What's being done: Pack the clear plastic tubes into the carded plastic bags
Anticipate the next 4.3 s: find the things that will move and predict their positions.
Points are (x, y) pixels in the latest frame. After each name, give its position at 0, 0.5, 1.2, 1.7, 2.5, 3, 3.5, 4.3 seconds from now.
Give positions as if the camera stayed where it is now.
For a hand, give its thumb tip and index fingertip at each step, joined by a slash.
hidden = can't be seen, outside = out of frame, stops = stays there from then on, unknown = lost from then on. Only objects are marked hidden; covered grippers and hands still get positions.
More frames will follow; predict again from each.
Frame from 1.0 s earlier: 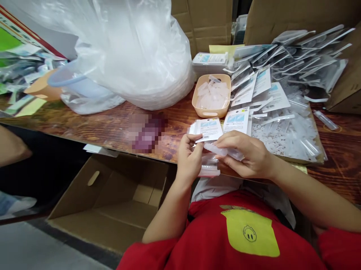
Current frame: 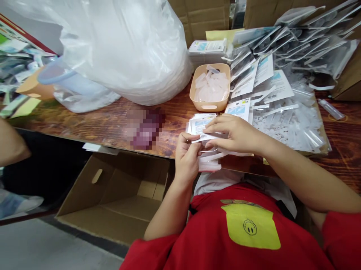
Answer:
carded clear plastic bag: (208, 133) (211, 132) (245, 115) (256, 121) stops
clear plastic tubes: hidden hidden hidden hidden hidden (215, 68) (215, 71) (213, 145)
right hand: (206, 146)/(202, 135) (218, 153)/(216, 150) (243, 134)/(246, 119) (295, 119)/(283, 116) unknown

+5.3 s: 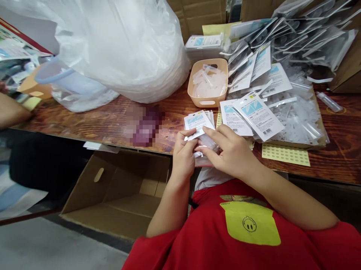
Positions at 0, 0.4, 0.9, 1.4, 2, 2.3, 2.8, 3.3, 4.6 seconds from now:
carded clear plastic bag: (199, 130) (197, 130) (199, 129) (203, 115) (257, 97) (254, 102) (252, 114) stops
carded clear plastic bag: hidden hidden hidden hidden (203, 127) (203, 127) (203, 127) (203, 127) (193, 126)
clear plastic tubes: hidden hidden hidden hidden hidden hidden (313, 118) (237, 61) (213, 81)
left hand: (197, 139)/(193, 132) (197, 140)/(191, 133) (197, 141)/(192, 134) (195, 130)/(189, 125) (230, 112)/(231, 96) (235, 120)/(230, 104) (211, 126)/(205, 108) (201, 147)/(196, 129) (181, 133)/(190, 125)
right hand: (201, 146)/(202, 129) (204, 145)/(201, 141) (205, 131)/(196, 131) (305, 113)/(303, 110) (298, 136)/(306, 134) (293, 135)/(299, 133) (301, 119)/(309, 115) (237, 67)/(231, 61) (217, 90)/(215, 85)

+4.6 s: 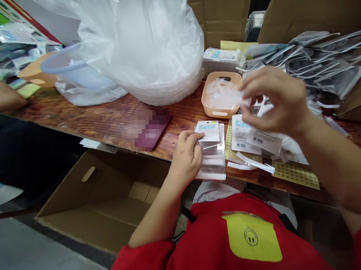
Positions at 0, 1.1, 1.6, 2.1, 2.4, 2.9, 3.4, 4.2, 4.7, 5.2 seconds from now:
carded clear plastic bag: (209, 138) (220, 144) (254, 132) (312, 105) (338, 70) (323, 9) (324, 33) hidden hidden hidden
clear plastic tubes: (240, 98) (217, 152) hidden hidden hidden hidden hidden hidden hidden hidden
clear plastic tubes: hidden hidden hidden hidden hidden hidden hidden (326, 103) (246, 70) (209, 91)
left hand: (195, 143)/(203, 136) (205, 147)/(191, 135) (242, 165)/(241, 142) (302, 141)/(306, 107) (314, 98)/(327, 75) (296, 24)/(312, 2) (312, 36)/(309, 10) (215, 153)/(211, 134) (207, 159)/(212, 137) (200, 162)/(209, 145)
right hand: (241, 107)/(241, 103) (229, 162)/(222, 121) (241, 162)/(248, 148) (301, 132)/(301, 128) (325, 91)/(319, 94) (319, 17)/(329, 1) (339, 14)/(348, 5) (321, 103)/(317, 101) (249, 81)/(240, 85) (214, 97)/(209, 98)

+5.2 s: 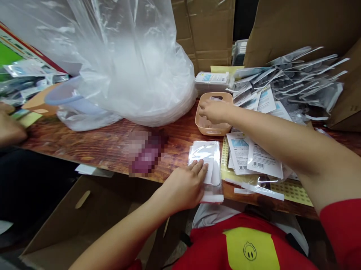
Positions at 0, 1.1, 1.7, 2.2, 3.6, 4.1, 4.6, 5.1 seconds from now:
carded clear plastic bag: (205, 163) (213, 163) (238, 156) (283, 127) (246, 126) stops
clear plastic tubes: (203, 111) (212, 177) hidden hidden hidden hidden hidden hidden
clear plastic tubes: hidden hidden hidden hidden (292, 108) (217, 97) (218, 108) (215, 96)
left hand: (197, 185)/(206, 166) (204, 170)/(193, 157) (251, 195)/(274, 202) (279, 151)/(315, 133) (213, 166)/(212, 149) (195, 184)/(199, 164) (196, 183)/(201, 166) (193, 178)/(200, 167)
right hand: (208, 117)/(204, 117) (221, 187)/(207, 152) (258, 178)/(252, 168) (292, 138)/(289, 138) (290, 110)/(286, 105) (222, 99)/(218, 98) (223, 116)/(223, 113) (225, 117)/(222, 114)

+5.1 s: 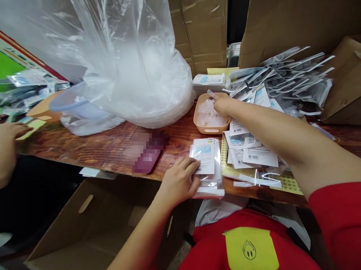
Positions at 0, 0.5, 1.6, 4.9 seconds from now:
carded clear plastic bag: (204, 157) (203, 156) (218, 164) hidden
clear plastic tubes: (212, 96) (209, 105) (226, 189) hidden
left hand: (193, 174)/(200, 163) (191, 166)/(194, 157) (216, 182)/(215, 177) (209, 176)/(210, 160)
right hand: (222, 116)/(220, 113) (214, 110)/(208, 106) (231, 206)/(220, 160) (271, 100)/(274, 108)

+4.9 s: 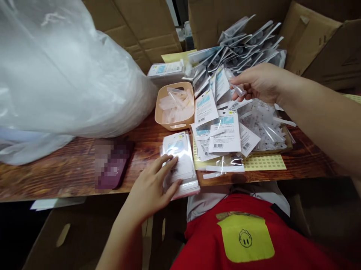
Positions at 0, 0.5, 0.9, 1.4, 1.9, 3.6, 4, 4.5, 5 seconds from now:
carded clear plastic bag: (178, 157) (178, 157) (174, 155) (162, 156) (178, 156) (261, 132) (264, 90) (258, 92) (259, 93)
clear plastic tubes: (237, 89) (170, 88) (164, 99) (145, 182) (172, 179) hidden hidden hidden hidden
left hand: (179, 177)/(178, 159) (166, 182)/(176, 163) (158, 173)/(170, 159) (158, 169)/(165, 155) (169, 173)/(177, 164) (228, 184)/(209, 167) (190, 169)/(185, 159) (186, 178)/(180, 159) (183, 178)/(180, 162)
right hand: (227, 82)/(232, 90) (160, 95)/(174, 88) (160, 100)/(166, 98) (152, 196)/(161, 192) (177, 190)/(180, 185) (274, 163)/(281, 167) (277, 88)/(279, 88) (250, 110)/(255, 104) (252, 100)/(247, 97)

